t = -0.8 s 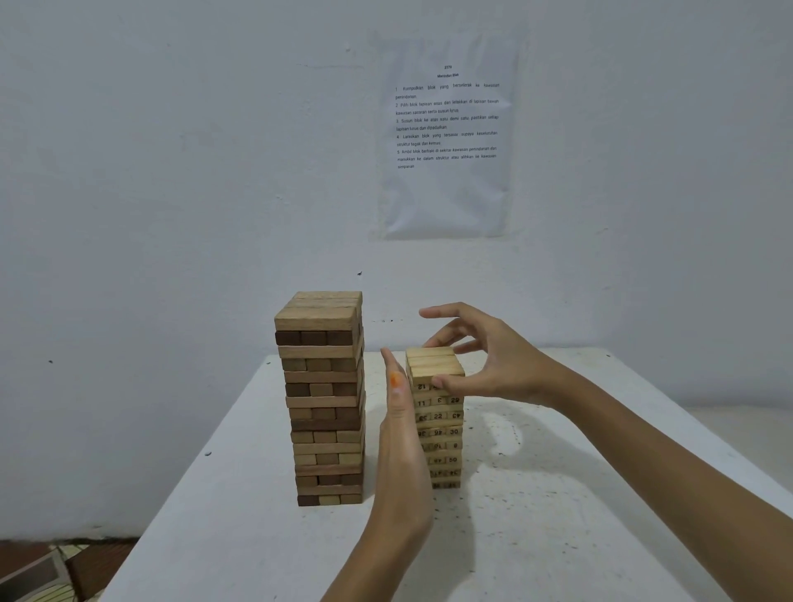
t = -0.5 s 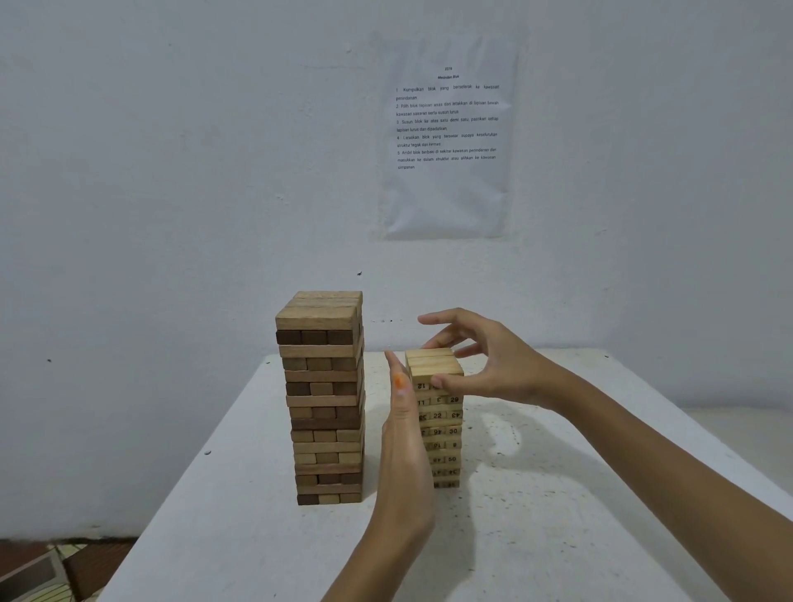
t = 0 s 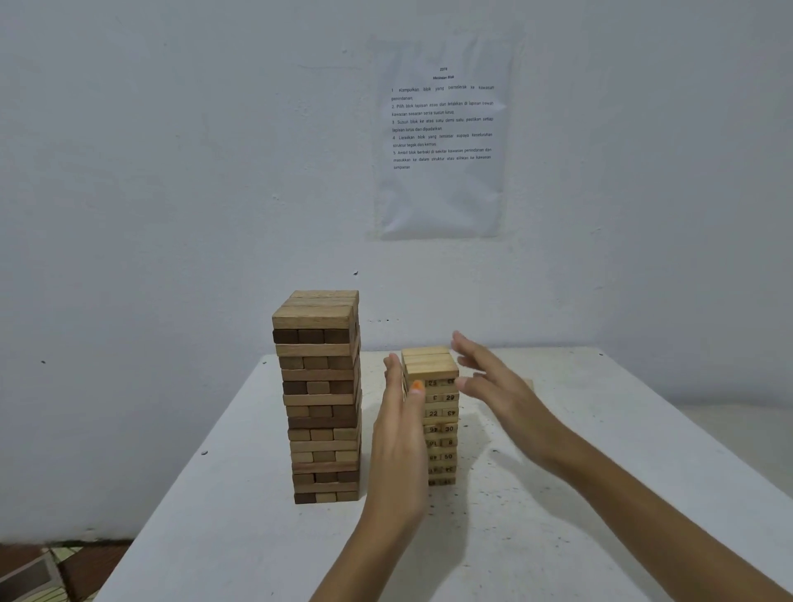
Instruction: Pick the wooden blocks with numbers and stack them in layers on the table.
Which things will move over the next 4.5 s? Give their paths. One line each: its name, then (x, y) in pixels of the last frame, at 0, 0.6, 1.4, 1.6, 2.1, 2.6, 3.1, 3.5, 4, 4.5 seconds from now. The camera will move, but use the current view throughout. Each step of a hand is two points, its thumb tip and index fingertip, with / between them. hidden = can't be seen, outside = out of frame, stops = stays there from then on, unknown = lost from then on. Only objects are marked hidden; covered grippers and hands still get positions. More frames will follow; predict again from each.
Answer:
light wooden numbered block: (529, 384) (529, 384) (529, 384) (529, 384) (529, 384) (527, 395) (538, 389) (537, 385) (472, 332) (431, 343)
left hand: (419, 381)/(398, 342) (414, 374)/(398, 340) (436, 381)/(406, 326) (495, 404)/(498, 349) (553, 458)/(539, 410) (556, 472)/(537, 424) (556, 471)/(537, 424) (550, 455)/(553, 454) (424, 386)/(417, 336) (406, 374)/(401, 334)
right hand: (449, 371)/(449, 328) (445, 370)/(447, 336) (463, 366)/(460, 331) (506, 359)/(489, 337) (576, 402)/(554, 391) (519, 404)/(521, 381) (535, 386)/(538, 376) (528, 387)/(530, 370) (467, 322)/(468, 305) (421, 330)/(422, 318)

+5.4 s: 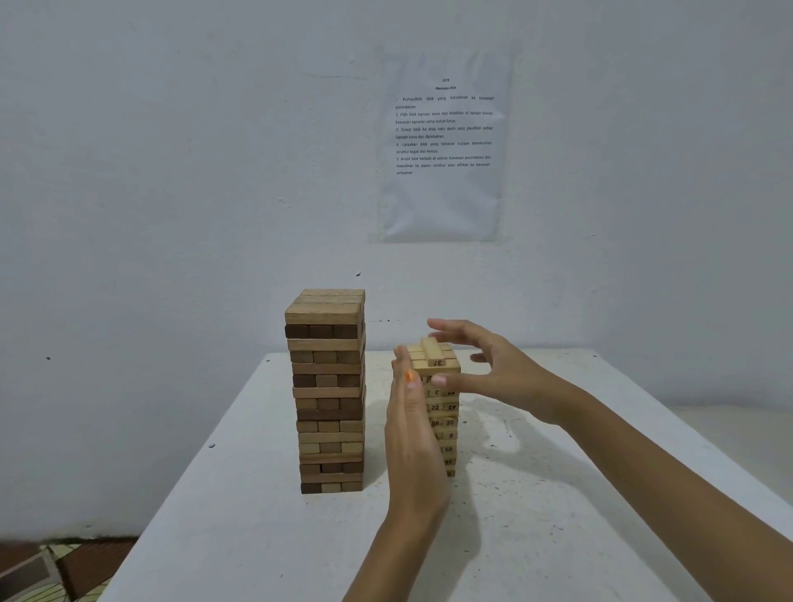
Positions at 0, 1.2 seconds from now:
right hand: (430, 381)/(424, 324) (453, 371)/(449, 338)

